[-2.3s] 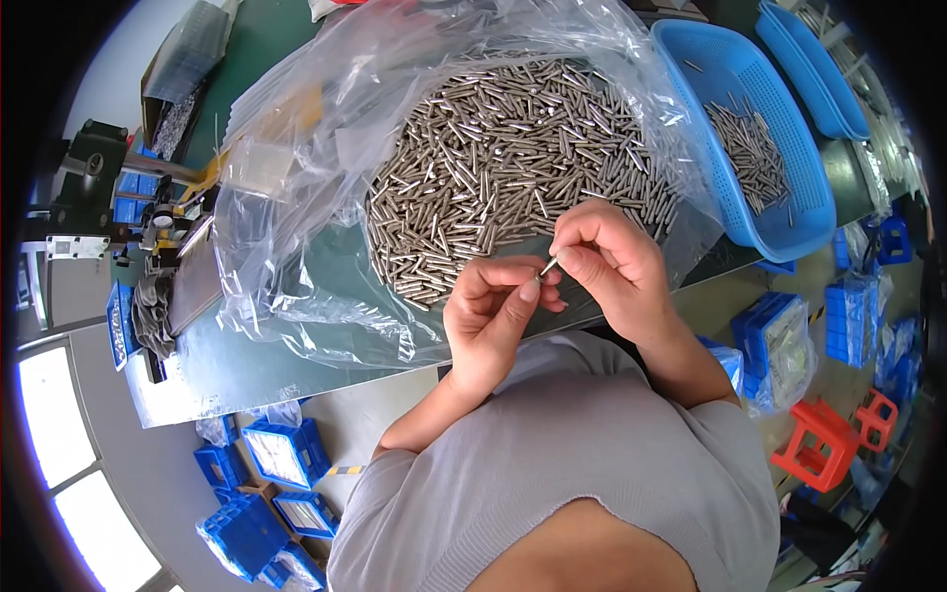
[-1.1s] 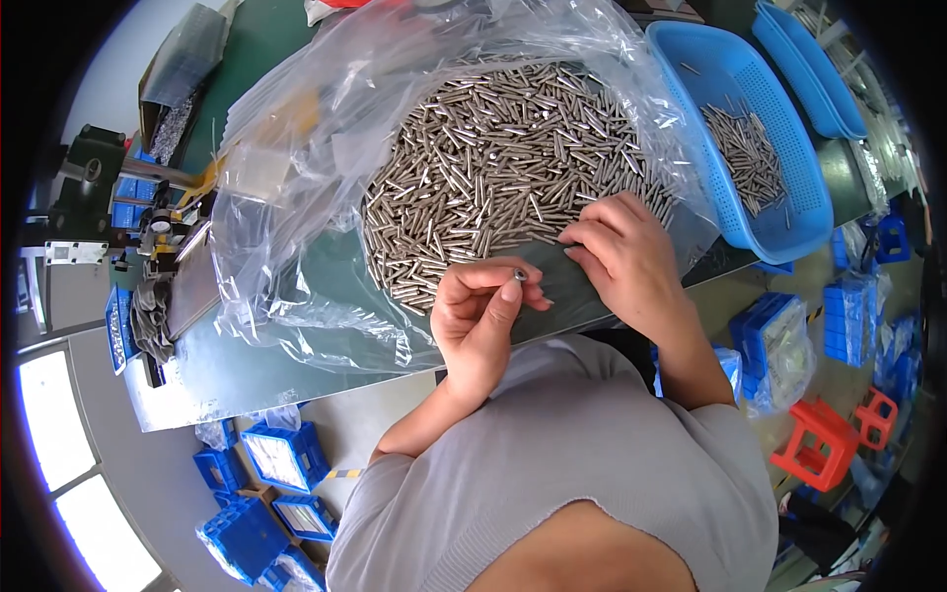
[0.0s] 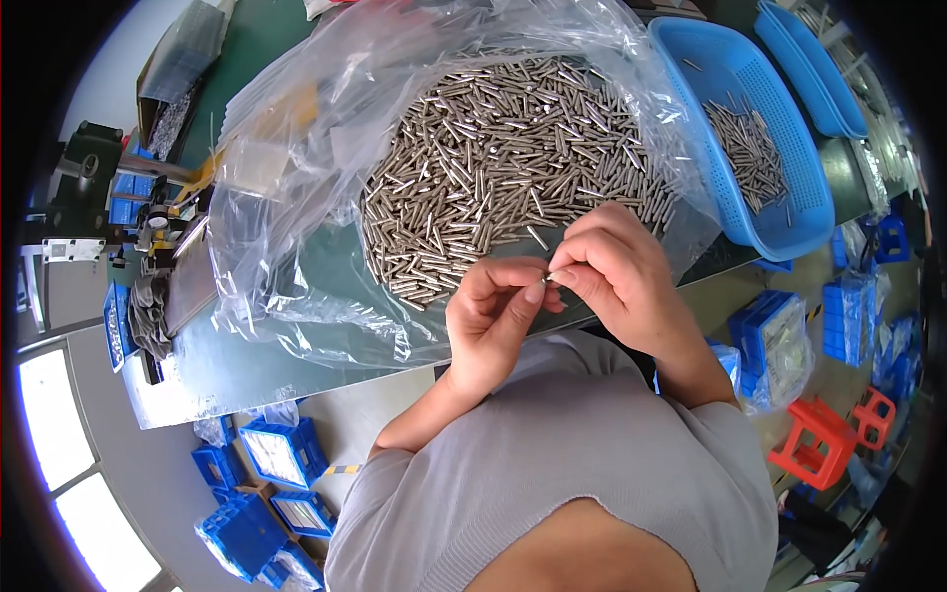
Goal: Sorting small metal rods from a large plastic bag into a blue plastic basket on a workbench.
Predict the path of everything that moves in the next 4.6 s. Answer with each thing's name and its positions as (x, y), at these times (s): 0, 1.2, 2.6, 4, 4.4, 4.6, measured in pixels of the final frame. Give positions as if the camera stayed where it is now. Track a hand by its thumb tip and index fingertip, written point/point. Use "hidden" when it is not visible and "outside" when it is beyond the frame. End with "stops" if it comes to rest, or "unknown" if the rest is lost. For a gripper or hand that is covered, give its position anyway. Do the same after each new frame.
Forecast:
small metal rod: hidden (569, 239) (555, 275) hidden hidden hidden
left hand: (538, 289)/(536, 277) (528, 280)/(525, 272) (542, 287)/(542, 276) (521, 280)/(518, 269) stops
right hand: (561, 269)/(571, 261) (591, 239)/(593, 233) (565, 273)/(573, 263) (571, 253)/(571, 247) (551, 270)/(552, 262) (593, 253)/(596, 244)

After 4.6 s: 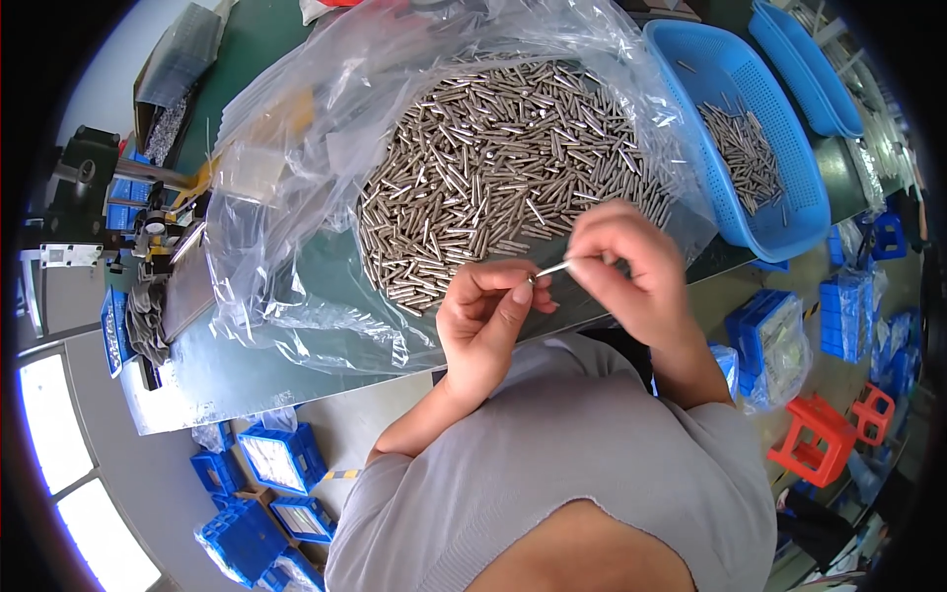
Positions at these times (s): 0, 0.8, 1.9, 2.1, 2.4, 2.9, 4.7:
small metal sleeve gauge: (531, 278) (499, 278) (533, 284) (528, 284) (528, 279) (487, 284) (507, 276)
small metal rod: hidden (537, 248) (544, 279) (534, 280) (574, 257) hidden hidden
left hand: (522, 289)/(519, 277) (492, 288)/(486, 278) (526, 293)/(524, 280) (527, 292)/(527, 277) (521, 290)/(519, 279) (480, 292)/(474, 282) (498, 286)/(496, 276)
right hand: (590, 257)/(592, 248) (554, 257)/(550, 248) (552, 273)/(565, 264) (540, 277)/(548, 266) (601, 244)/(612, 238) (531, 259)/(526, 244) (686, 204)/(697, 193)

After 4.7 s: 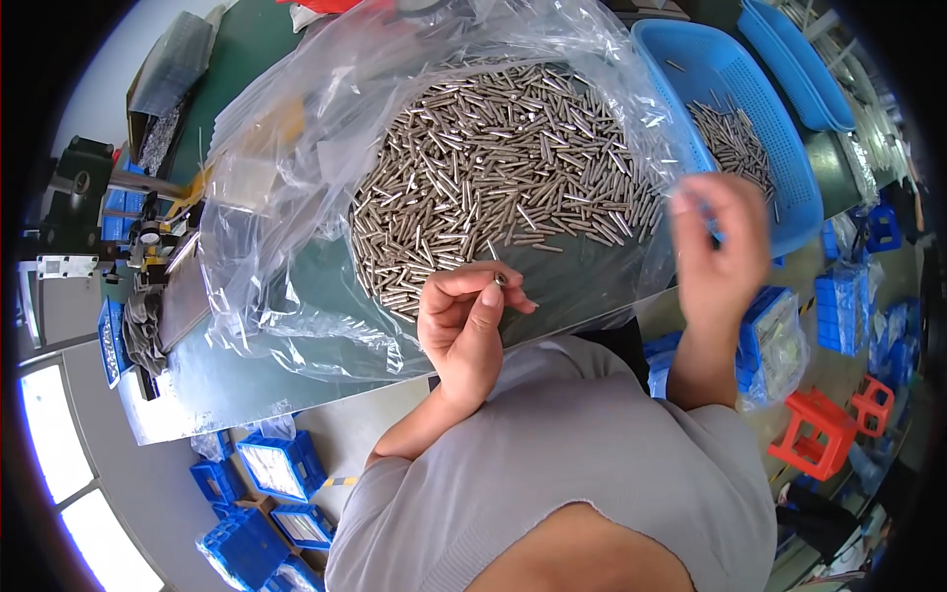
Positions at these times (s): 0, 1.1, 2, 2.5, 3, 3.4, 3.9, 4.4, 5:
small metal sleeve gauge: (499, 280) (513, 285) (497, 305) (498, 302) (519, 287) (521, 289) (507, 285) stops
small metal rod: hidden hidden hidden (536, 256) (540, 281) (525, 283) (761, 164) hidden hidden
left hand: (490, 289)/(487, 279) (508, 294)/(506, 280) (486, 315)/(482, 299) (488, 314)/(484, 302) (510, 298)/(507, 286) (520, 300)/(520, 286) (500, 296)/(499, 287) (497, 295)/(495, 285) (504, 296)/(501, 282)
right hand: (676, 204)/(686, 193) (537, 268)/(541, 262) (584, 241)/(578, 219) (552, 270)/(556, 261) (558, 269)/(570, 259) (534, 281)/(547, 272) (755, 173)/(766, 171) (529, 261)/(535, 250) (549, 265)/(546, 260)

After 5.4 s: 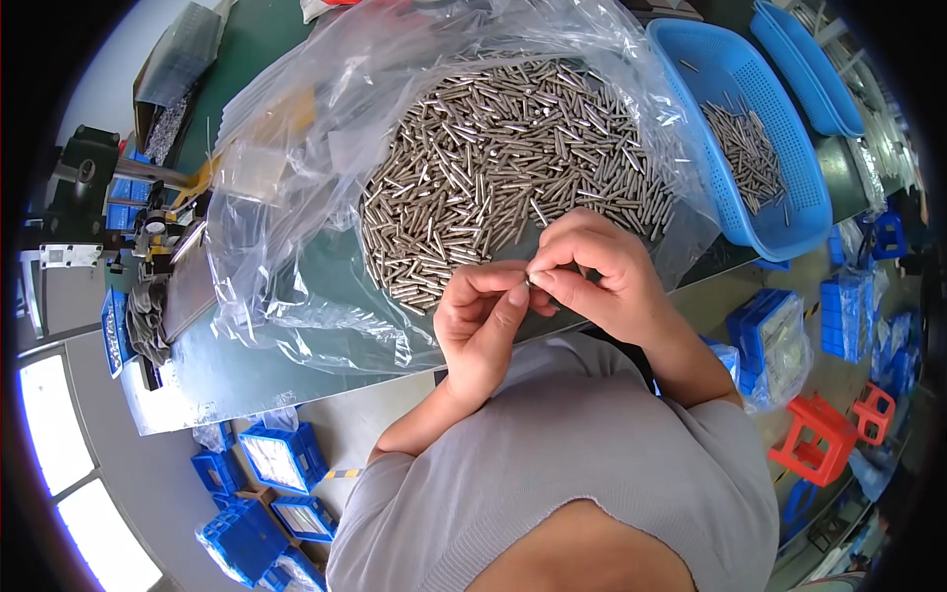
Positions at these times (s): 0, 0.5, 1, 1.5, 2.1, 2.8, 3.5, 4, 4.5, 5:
small metal sleeve gauge: (527, 283) (518, 276) (517, 274) (524, 278) (530, 277) (527, 278) (528, 276) (530, 276) (506, 270) (504, 272)
small metal rod: (531, 277) (769, 179) hidden hidden hidden hidden hidden hidden hidden hidden
small metal rod: hidden hidden hidden (541, 270) (619, 224) hidden hidden hidden hidden hidden
small metal rod: hidden hidden hidden hidden hidden (525, 224) (542, 267) (535, 272) hidden hidden
left hand: (517, 291)/(519, 281) (510, 287)/(509, 278) (510, 282)/(507, 274) (518, 285)/(516, 275) (523, 286)/(522, 276) (518, 286)/(516, 276) (521, 284)/(517, 273) (524, 287)/(523, 274) (499, 281)/(495, 273) (496, 282)/(492, 275)
right hand: (548, 275)/(547, 269) (764, 191)/(772, 180) (555, 260)/(547, 247) (557, 264)/(557, 256) (649, 225)/(654, 214) (539, 234)/(547, 223) (562, 263)/(560, 257) (546, 279)/(550, 264) (733, 179)/(748, 165) (548, 252)/(546, 242)

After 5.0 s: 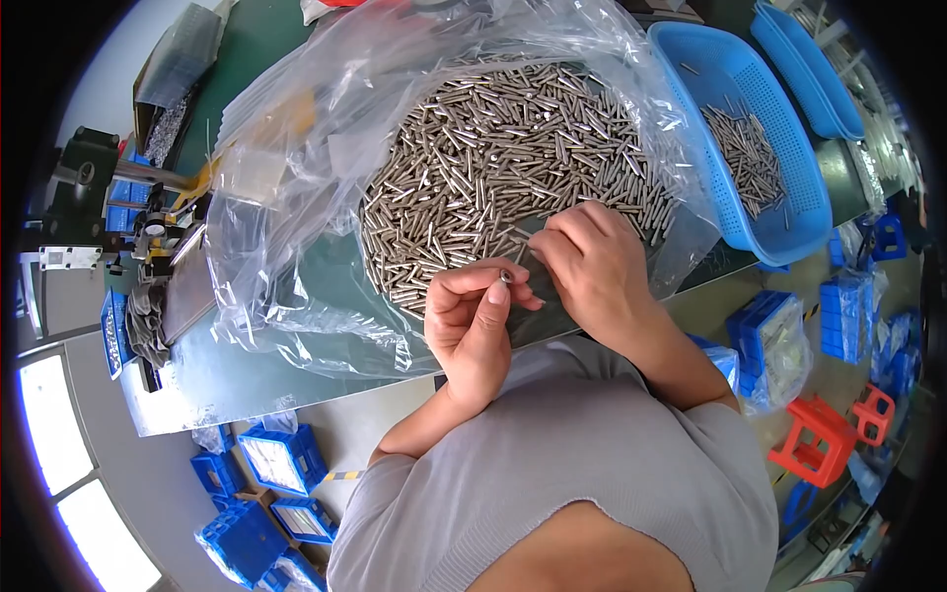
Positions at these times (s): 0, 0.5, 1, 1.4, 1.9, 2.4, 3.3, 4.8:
small metal sleeve gauge: (505, 277) (516, 273) (533, 279) stops
small metal rod: (525, 234) (549, 249) (545, 273) (535, 276) (769, 171) hidden hidden hidden
left hand: (496, 287)/(492, 279) (509, 282)/(505, 271) (526, 289)/(524, 276) (530, 290)/(532, 277) (523, 286)/(520, 277) stops
right hand: (548, 256)/(547, 247) (564, 249)/(574, 242) (559, 267)/(571, 256) (541, 276)/(553, 264) (772, 181)/(775, 175) (560, 260)/(566, 252) (547, 274)/(554, 268) (559, 260)/(568, 252)

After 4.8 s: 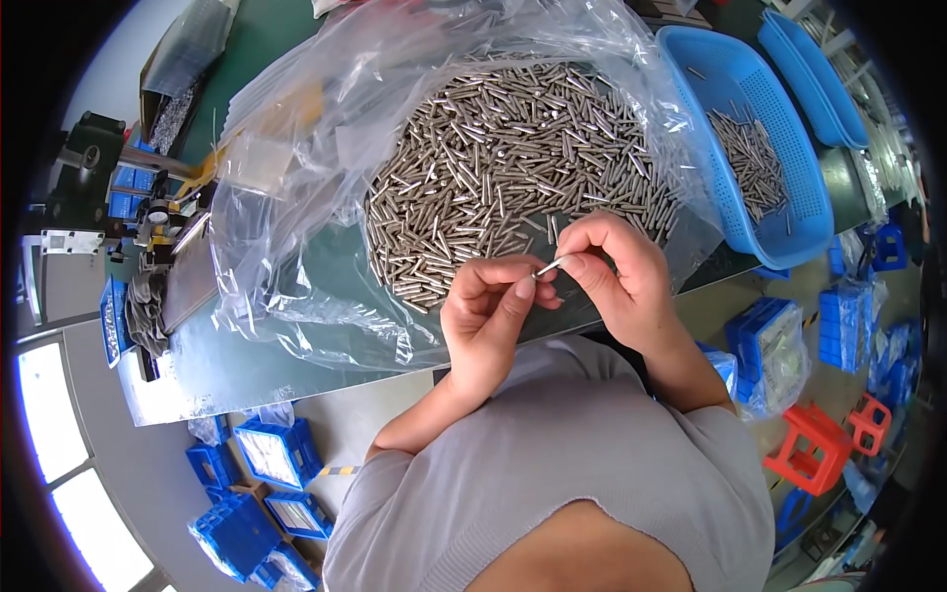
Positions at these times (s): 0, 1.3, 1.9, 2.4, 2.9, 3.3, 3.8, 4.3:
right hand: (562, 257)/(571, 250) (569, 239)/(577, 229) (564, 256)/(569, 248) (567, 261)/(570, 255) (565, 262)/(572, 255) (546, 271)/(548, 266) (760, 190)/(769, 178) (576, 241)/(587, 236)

